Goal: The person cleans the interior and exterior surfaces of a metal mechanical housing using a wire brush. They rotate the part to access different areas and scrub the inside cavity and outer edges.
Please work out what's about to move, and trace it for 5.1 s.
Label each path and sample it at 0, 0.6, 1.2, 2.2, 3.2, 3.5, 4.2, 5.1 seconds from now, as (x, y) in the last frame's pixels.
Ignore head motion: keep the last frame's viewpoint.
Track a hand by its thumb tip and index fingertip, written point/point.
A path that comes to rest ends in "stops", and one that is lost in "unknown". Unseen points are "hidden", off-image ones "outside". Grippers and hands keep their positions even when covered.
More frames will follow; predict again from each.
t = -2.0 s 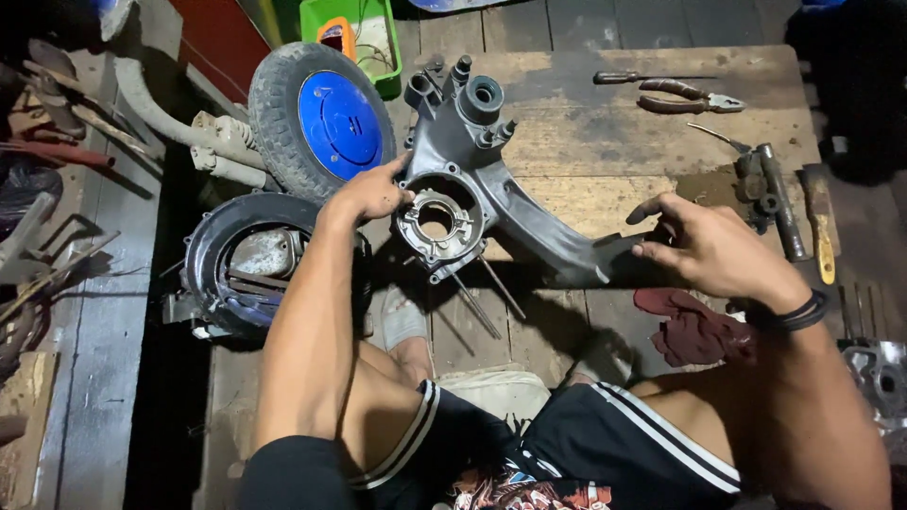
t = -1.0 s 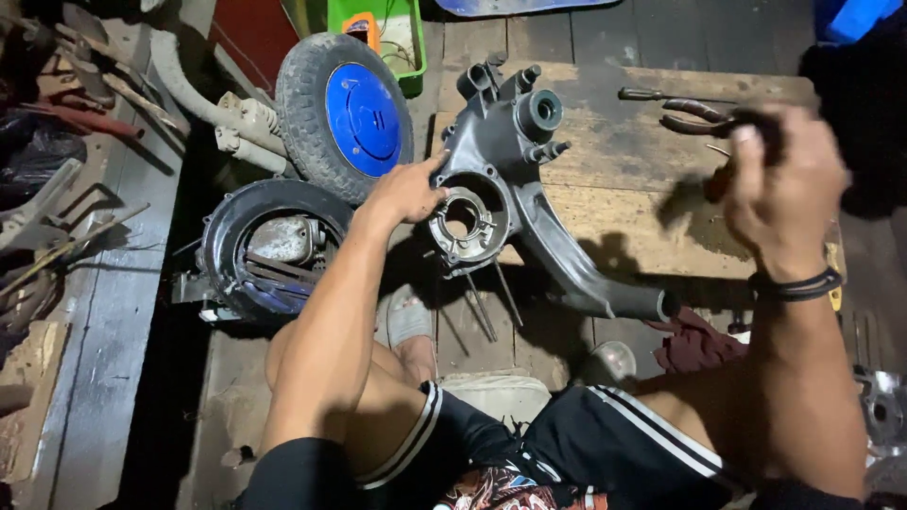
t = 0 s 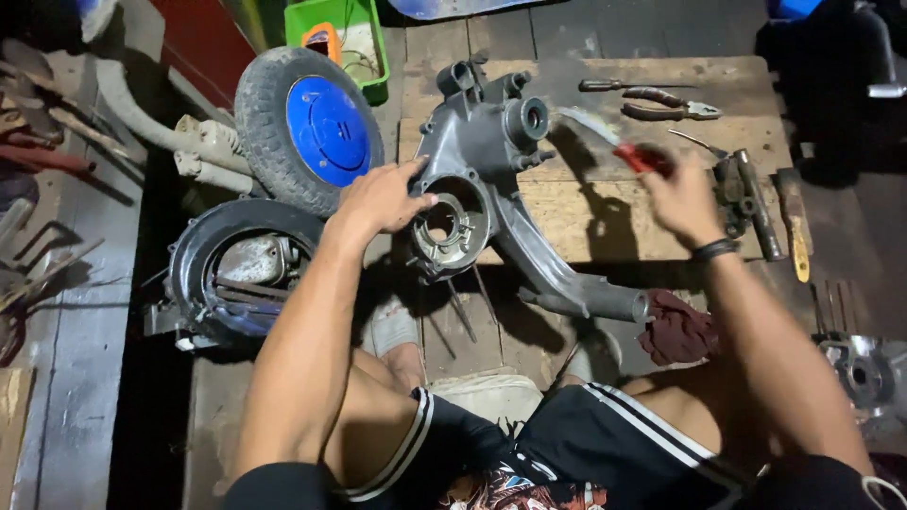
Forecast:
grey metal engine housing: (490, 181) (491, 190) (494, 157) (479, 172) stops
red-handled wire brush: (612, 142) (566, 173) stops
thin metal pick: (694, 140) (694, 140) hidden (492, 182) (486, 179) (489, 192) (500, 190) (499, 190)
left hand: (434, 199)/(427, 161) (408, 154)/(407, 145) (540, 209)/(543, 193) (424, 209)/(425, 191) (431, 209)/(429, 187) stops
right hand: (628, 182)/(628, 156) (697, 158)/(708, 145) (684, 155)/(675, 144) (527, 202)/(525, 197) (515, 195)/(515, 194) (510, 207)/(514, 211) (507, 205)/(521, 197) (513, 199)/(514, 195)

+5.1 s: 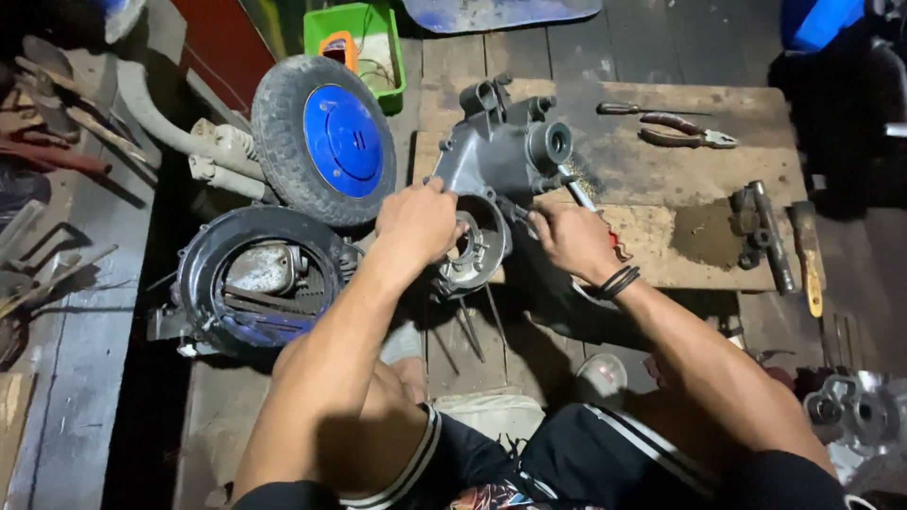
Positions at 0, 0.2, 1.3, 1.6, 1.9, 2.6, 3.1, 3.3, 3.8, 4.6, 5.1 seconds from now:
thin metal pick: (517, 211) (515, 211) (519, 216) (517, 210) (515, 203) (511, 187) hidden hidden hidden hidden hidden
right hand: (532, 221)/(532, 217) (533, 223)/(534, 219) (536, 229)/(546, 231) (528, 215)/(535, 214) (540, 227)/(547, 231) (541, 219)/(538, 209) (547, 244)/(552, 255) (537, 235)/(534, 227) (547, 246)/(551, 262) (545, 275)/(553, 282) (547, 265)/(555, 275)

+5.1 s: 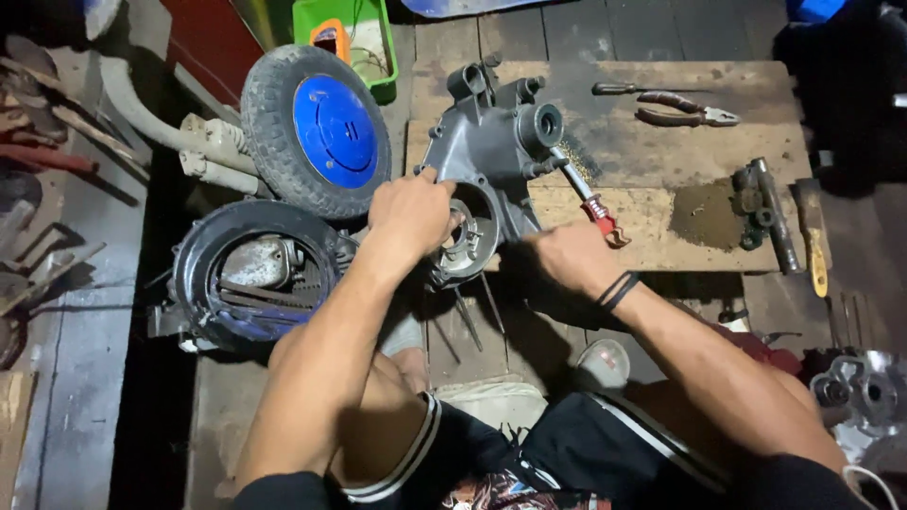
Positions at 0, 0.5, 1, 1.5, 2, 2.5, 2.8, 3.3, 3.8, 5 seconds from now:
right hand: (542, 251)/(551, 261) (545, 246)/(553, 255) (542, 252)/(542, 251) (549, 244)/(556, 253) (547, 243)/(553, 250) (541, 246)/(545, 250) (549, 237)/(547, 241) (548, 241)/(544, 243) (547, 234)/(543, 231) (529, 242)/(529, 227)

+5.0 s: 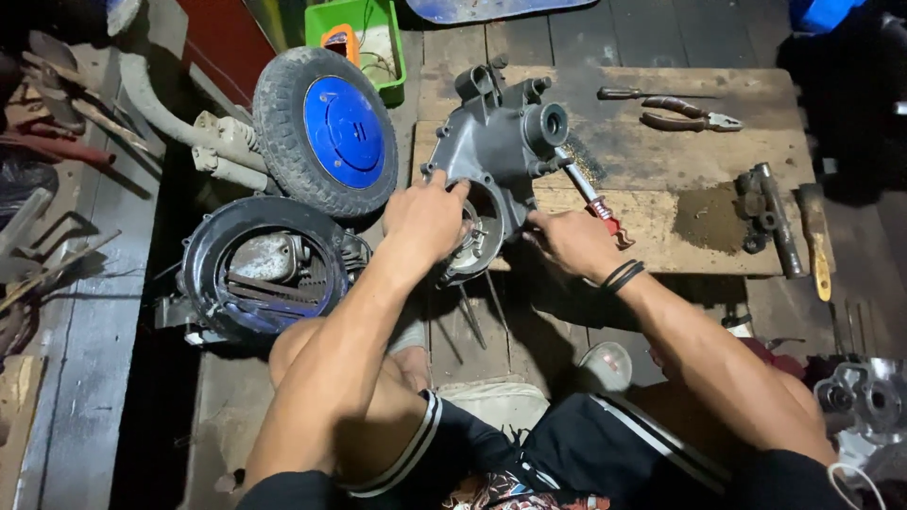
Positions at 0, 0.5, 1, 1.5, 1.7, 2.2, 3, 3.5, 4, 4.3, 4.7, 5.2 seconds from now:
right hand: (534, 242)/(534, 227) (535, 235)/(539, 227) (528, 227)/(538, 225) (528, 228)/(537, 222) (528, 224)/(533, 216) (531, 224)/(536, 217) (535, 231)/(532, 226) (534, 235)/(537, 228) (534, 223)/(542, 230) (540, 217)/(541, 219) (527, 213)/(535, 201) (526, 215)/(523, 197)

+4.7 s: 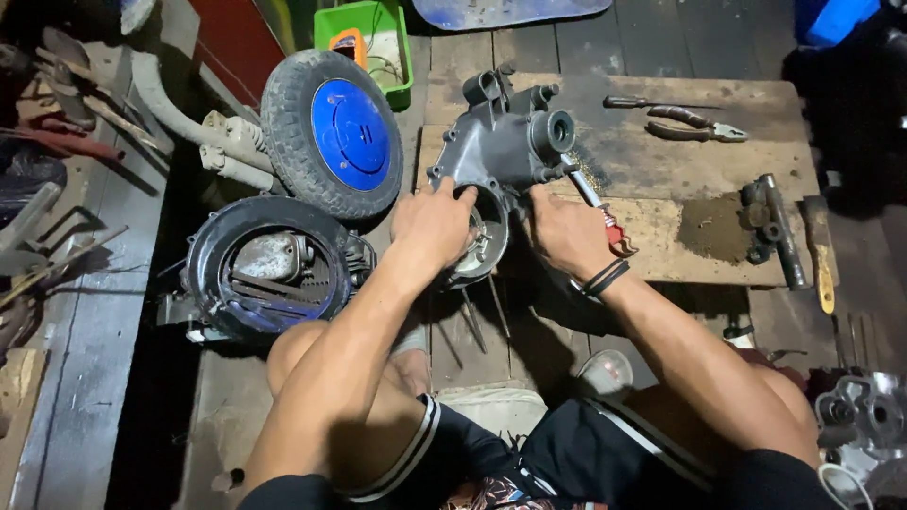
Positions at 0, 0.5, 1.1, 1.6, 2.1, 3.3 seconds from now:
left hand: (472, 231)/(472, 193) (469, 231)/(472, 192) (469, 234)/(472, 193) (471, 234)/(472, 194) (473, 232)/(472, 195) (453, 200)/(418, 178)
right hand: (532, 219)/(540, 207) (530, 221)/(528, 203) (530, 204)/(528, 189) (527, 209)/(525, 207) (529, 220)/(526, 211) (609, 223)/(614, 215)

